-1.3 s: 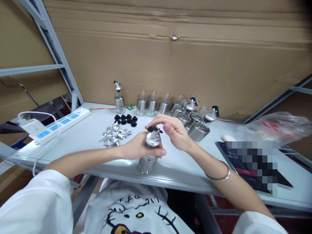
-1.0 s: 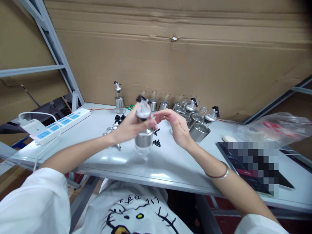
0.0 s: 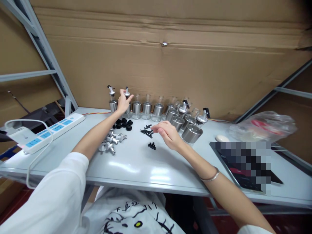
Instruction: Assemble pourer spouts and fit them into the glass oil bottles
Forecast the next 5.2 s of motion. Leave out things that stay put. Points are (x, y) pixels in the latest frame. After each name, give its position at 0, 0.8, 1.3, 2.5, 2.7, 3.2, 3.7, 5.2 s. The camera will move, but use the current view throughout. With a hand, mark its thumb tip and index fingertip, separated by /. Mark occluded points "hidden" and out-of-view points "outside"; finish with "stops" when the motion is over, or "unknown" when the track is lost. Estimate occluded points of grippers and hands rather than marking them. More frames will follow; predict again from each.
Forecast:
silver pourer spout: hidden hidden hidden (140, 147) (140, 146) (144, 153) (143, 154) (139, 141)
left hand: (132, 95)/(127, 91) (136, 126)/(140, 124) (129, 136)/(128, 133) (144, 141)/(143, 146) (144, 142)/(141, 146) (147, 148)/(145, 151) (148, 149)/(143, 150) (142, 144)/(143, 146)
right hand: (158, 128)/(151, 131) (133, 187)/(123, 168) (142, 194)/(122, 171) (141, 194)/(122, 172) (150, 202)/(128, 179) (149, 141)/(150, 145) (146, 146)/(147, 151) (156, 140)/(152, 142)

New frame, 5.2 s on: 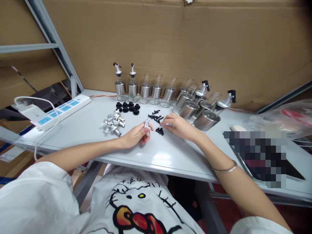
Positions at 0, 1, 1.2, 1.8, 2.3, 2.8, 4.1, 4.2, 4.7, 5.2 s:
silver pourer spout: (147, 125) (147, 124) (147, 125) (150, 128) (150, 130) (151, 131) stops
small black plug: hidden (161, 125) (162, 125) (158, 122) (154, 124) (154, 124) (154, 127) (154, 127) (154, 128) hidden
left hand: (151, 127)/(151, 131) (152, 128)/(152, 131) (152, 128)/(152, 131) (153, 129)/(154, 135) (153, 132)/(154, 137) (154, 134)/(154, 139) (154, 134)/(154, 139) (154, 134)/(154, 139) (154, 134)/(153, 140) (154, 136)/(154, 142)
right hand: (164, 125)/(160, 127) (163, 127)/(161, 128) (165, 126)/(162, 127) (160, 124)/(159, 125) (157, 125)/(154, 125) (157, 126)/(151, 124) (157, 127)/(152, 126) (157, 127)/(152, 126) (156, 127)/(152, 129) (156, 128)/(154, 132)

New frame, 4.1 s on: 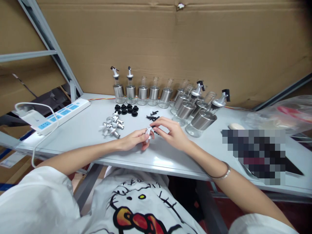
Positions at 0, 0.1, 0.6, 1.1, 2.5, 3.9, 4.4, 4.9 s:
right hand: (155, 128)/(150, 127) (155, 128)/(149, 127) (154, 128)/(150, 130) (154, 129)/(152, 133) (155, 129)/(152, 128) (155, 130)/(151, 131) stops

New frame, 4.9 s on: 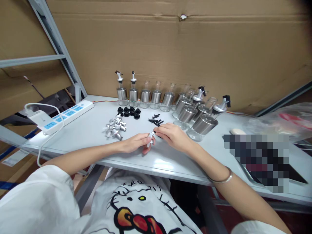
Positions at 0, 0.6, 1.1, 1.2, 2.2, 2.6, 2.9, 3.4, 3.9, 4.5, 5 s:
silver pourer spout: (151, 136) (151, 137) (152, 138) (152, 138) (152, 138) (151, 137) (151, 139) (151, 143) (150, 140) (155, 132) (156, 130)
left hand: (153, 138)/(154, 145) (153, 140)/(153, 147) (154, 141)/(153, 147) (154, 141)/(153, 147) (155, 142)/(152, 148) (153, 140)/(152, 147) (154, 143)/(151, 149) (153, 149)/(150, 153) (153, 146)/(148, 140) (129, 108)/(126, 108) (131, 109)/(128, 109)
right hand: (156, 133)/(154, 133) (156, 134)/(156, 140) (154, 133)/(159, 142) (155, 133)/(159, 142) (154, 133)/(158, 143) (154, 137)/(159, 136) (152, 137)/(154, 140) (153, 142)/(157, 147) (151, 140)/(154, 145) (157, 132)/(153, 131) (159, 131)/(155, 130)

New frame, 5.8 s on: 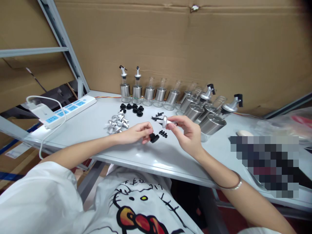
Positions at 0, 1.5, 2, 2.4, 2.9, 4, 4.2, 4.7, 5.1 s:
silver pourer spout: (166, 122) (158, 127) (159, 126) (157, 128) (157, 129) (157, 130) (157, 131) (155, 133) (156, 136)
black ribbed stopper: (154, 138) (152, 127) (152, 126) (150, 128) (150, 128) (150, 129) (151, 131) (150, 133) (150, 136)
left hand: (156, 130)/(150, 134) (149, 124)/(149, 123) (151, 132)/(150, 124) (151, 133)/(149, 127) (150, 132)/(151, 129) (150, 133)/(150, 131) (151, 134)/(151, 132) (152, 135)/(150, 135) (154, 140)/(148, 140)
right hand: (169, 124)/(166, 122) (162, 129)/(158, 127) (162, 128)/(159, 125) (160, 131)/(158, 129) (160, 132)/(158, 130) (159, 133)/(157, 131) (159, 133)/(158, 132) (159, 136)/(157, 136) (158, 137)/(157, 139)

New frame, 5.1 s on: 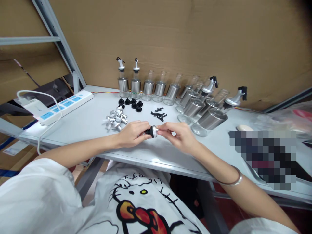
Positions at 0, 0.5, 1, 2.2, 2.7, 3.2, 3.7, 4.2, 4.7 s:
silver pourer spout: (155, 131) (155, 130) (157, 126) (154, 124) (154, 124) (153, 123) (152, 126) (152, 127) (152, 131)
left hand: (153, 136)/(147, 136) (152, 133)/(143, 134) (152, 130)/(146, 131) (152, 134)/(147, 127) (152, 136)/(148, 123) (152, 135)/(148, 122) (151, 137)/(148, 124) (149, 138)/(148, 125) (150, 141)/(149, 130)
right hand: (158, 133)/(156, 134) (156, 130)/(155, 132) (159, 127)/(154, 124) (156, 132)/(151, 125) (155, 133)/(152, 120) (155, 134)/(151, 124) (155, 136)/(150, 127) (156, 137)/(149, 129) (156, 141)/(151, 136)

